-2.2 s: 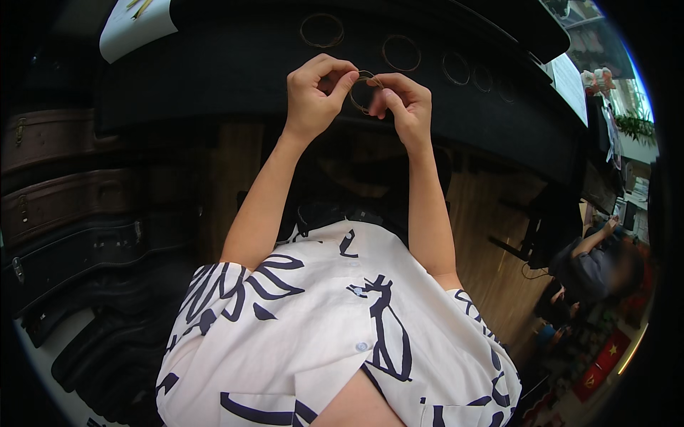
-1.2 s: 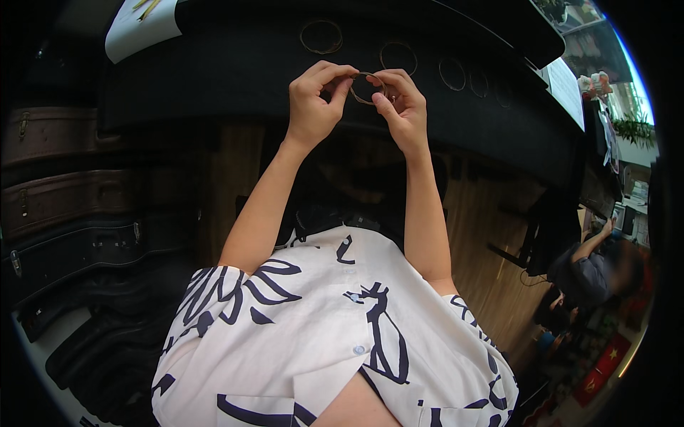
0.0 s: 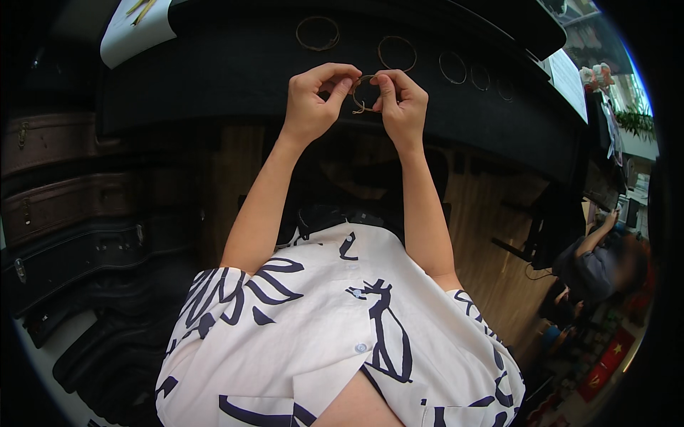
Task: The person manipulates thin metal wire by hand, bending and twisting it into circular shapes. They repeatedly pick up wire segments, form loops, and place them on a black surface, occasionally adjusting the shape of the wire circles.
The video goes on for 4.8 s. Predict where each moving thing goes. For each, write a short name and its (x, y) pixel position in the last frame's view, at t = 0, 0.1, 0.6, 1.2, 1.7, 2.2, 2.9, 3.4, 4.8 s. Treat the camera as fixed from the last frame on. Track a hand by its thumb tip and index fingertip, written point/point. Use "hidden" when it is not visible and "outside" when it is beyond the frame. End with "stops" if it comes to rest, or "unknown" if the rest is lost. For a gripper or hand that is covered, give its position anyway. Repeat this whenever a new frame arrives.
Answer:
bronze guitar string with a kinked end: (368, 93) (371, 89) (386, 81) (374, 87) (371, 86) (367, 85) (388, 73) (391, 74) (382, 79)
left hand: (352, 82)/(357, 74) (355, 88)/(361, 81) (359, 85)/(361, 85) (358, 85)/(365, 78) (359, 89)/(366, 79) (354, 88)/(358, 82) (354, 79)/(352, 76) (353, 82)/(352, 78) (346, 82)/(345, 79)
right hand: (379, 74)/(372, 78) (385, 71)/(376, 76) (404, 66)/(391, 71) (384, 70)/(377, 73) (382, 72)/(377, 74) (379, 72)/(375, 75) (408, 72)/(398, 73) (407, 77)/(406, 71) (396, 82)/(392, 89)

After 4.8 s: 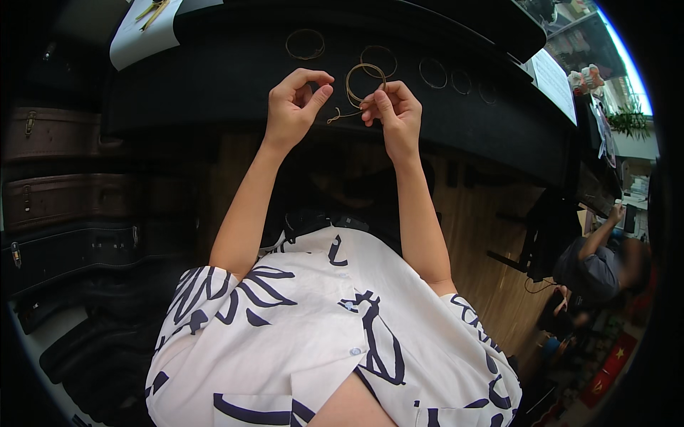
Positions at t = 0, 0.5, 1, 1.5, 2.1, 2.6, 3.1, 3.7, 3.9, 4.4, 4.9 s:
bronze guitar string with a kinked end: (366, 86) (391, 188) (394, 193) (374, 189) (387, 193) (379, 198) (384, 194) (359, 174) (366, 185) (361, 183) (350, 177)
left hand: (332, 90)/(330, 87) (376, 209)/(371, 188) (384, 187)/(388, 193) (366, 178)/(362, 202) (383, 188)/(377, 209) (370, 182)/(362, 196) (371, 182)/(364, 189) (358, 171)/(349, 177) (359, 173)/(350, 177) (369, 177)/(357, 187) (320, 160)/(332, 171)
right hand: (378, 89)/(376, 96) (402, 196)/(400, 199) (404, 205)/(400, 205) (405, 211)/(400, 210) (412, 201)/(404, 199) (393, 199)/(385, 200) (390, 212)/(388, 199) (392, 222)/(386, 201) (389, 217)/(383, 199) (377, 186)/(367, 190) (383, 164)/(370, 166)

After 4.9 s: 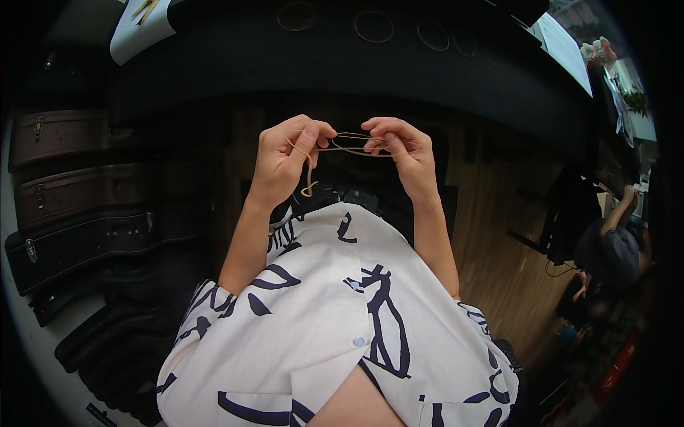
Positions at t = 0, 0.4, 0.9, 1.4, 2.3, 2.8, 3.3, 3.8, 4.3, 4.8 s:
bronze guitar string with a kinked end: (351, 143) (360, 137) (358, 118) (310, 44) outside outside outside outside outside outside
left hand: (316, 125)/(332, 138) (295, 130)/(321, 135) (192, 126)/(215, 123) (120, 56)/(146, 49) unknown
right hand: (386, 129)/(372, 132) (416, 134)/(390, 147) (422, 178)/(399, 172) (468, 148)/(450, 171) (373, 168)/(373, 177) (338, 22)/(346, 52) outside/(252, 10) outside outside outside

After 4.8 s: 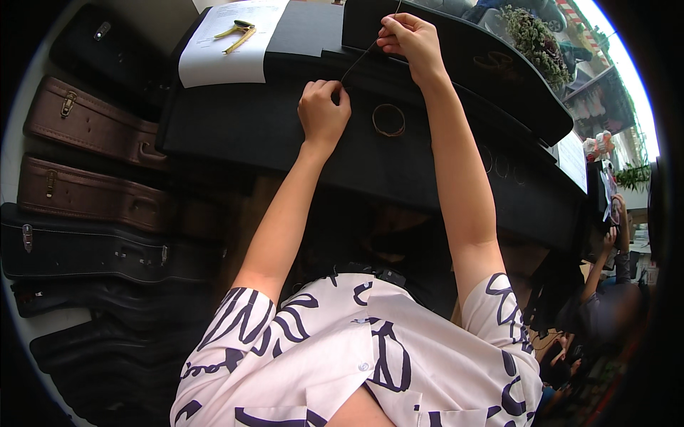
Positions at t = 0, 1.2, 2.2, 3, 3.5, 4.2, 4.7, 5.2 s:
bronze guitar string with a kinked end: (369, 49) (385, 45) (371, 49) (404, 25) (396, 33) (407, 38) (396, 44) (381, 80)
left hand: (342, 87)/(340, 87) (347, 87)/(344, 82) (347, 92)/(347, 92) (345, 92)/(344, 87) (336, 85)/(336, 84) (338, 86)/(337, 83) (339, 89)/(339, 78) (332, 90)/(322, 75)
right hand: (385, 19)/(380, 22) (387, 14)/(382, 24) outside/(316, 3) outside (398, 3)/(394, 6) (391, 18)/(386, 26) (392, 85)/(392, 84) (392, 131)/(392, 129)

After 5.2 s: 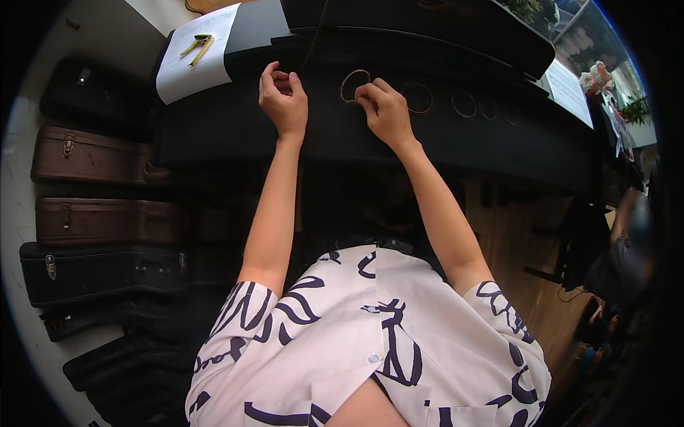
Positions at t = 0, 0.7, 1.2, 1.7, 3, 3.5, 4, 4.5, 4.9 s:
coiled bronze guitar string with a red ball end: (356, 86) (356, 92) (361, 95) (367, 99) (362, 109) (347, 98) (363, 113) (428, 183) (451, 194)
left hand: (292, 73)/(279, 63) (348, 101)/(352, 102) (352, 102)/(356, 104) (357, 106)/(360, 110) (351, 104)/(352, 114) (336, 93)/(342, 107) (350, 104)/(352, 117) (408, 185)/(402, 197) (431, 192)/(430, 208)
right hand: (361, 97)/(360, 95) (365, 103)/(371, 81) (371, 105)/(371, 100) (375, 113)/(371, 109) (370, 129)/(368, 122) (375, 112)/(373, 107) (390, 131)/(386, 128) (437, 182)/(441, 176) (458, 195)/(453, 197)

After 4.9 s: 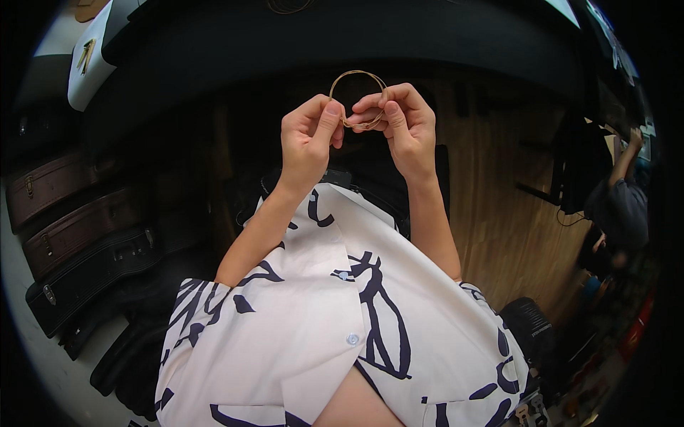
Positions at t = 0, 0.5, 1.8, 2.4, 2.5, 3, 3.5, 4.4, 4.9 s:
coiled bronze guitar string with a red ball end: (358, 99) (359, 96) (366, 112) (373, 131) (375, 129) (382, 115) (380, 124) (369, 130) (383, 123)
left hand: (336, 102)/(344, 123) (338, 94)/(345, 117) (346, 105)/(340, 127) (359, 122)/(351, 136) (359, 118)/(359, 131) (368, 137)/(369, 117) (368, 138)/(370, 131) (364, 134)/(359, 139) (353, 120)/(355, 123)
right hand: (382, 100)/(374, 103) (383, 117)/(396, 75) (396, 118)/(380, 115) (394, 120)/(384, 117) (395, 119)/(386, 116) (404, 112)/(396, 108) (398, 108)/(383, 108) (387, 117)/(379, 113) (400, 107)/(389, 102)

